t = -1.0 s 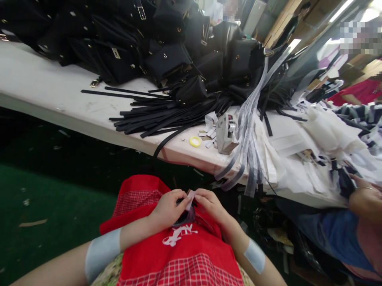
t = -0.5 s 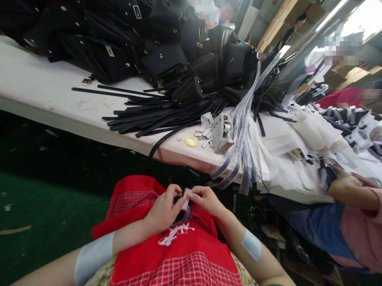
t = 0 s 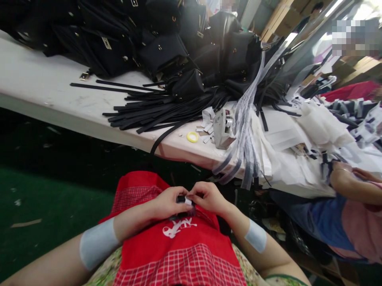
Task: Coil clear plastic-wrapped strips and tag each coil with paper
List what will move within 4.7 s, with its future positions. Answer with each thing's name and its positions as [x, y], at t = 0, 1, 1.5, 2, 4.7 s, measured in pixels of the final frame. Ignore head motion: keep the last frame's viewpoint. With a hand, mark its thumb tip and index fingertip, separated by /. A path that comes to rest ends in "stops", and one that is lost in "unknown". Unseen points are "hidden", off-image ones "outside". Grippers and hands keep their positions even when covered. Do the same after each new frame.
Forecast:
coiled black strip in clear plastic: [184, 207] [191, 191] [194, 184] [191, 169] hidden
white paper tag: [188, 202] [193, 188] [195, 182] [192, 169] hidden
right hand: [189, 197]/[189, 199] [234, 132]/[233, 135] [230, 145]/[231, 150] [197, 174]/[197, 179] [238, 153]/[241, 151]

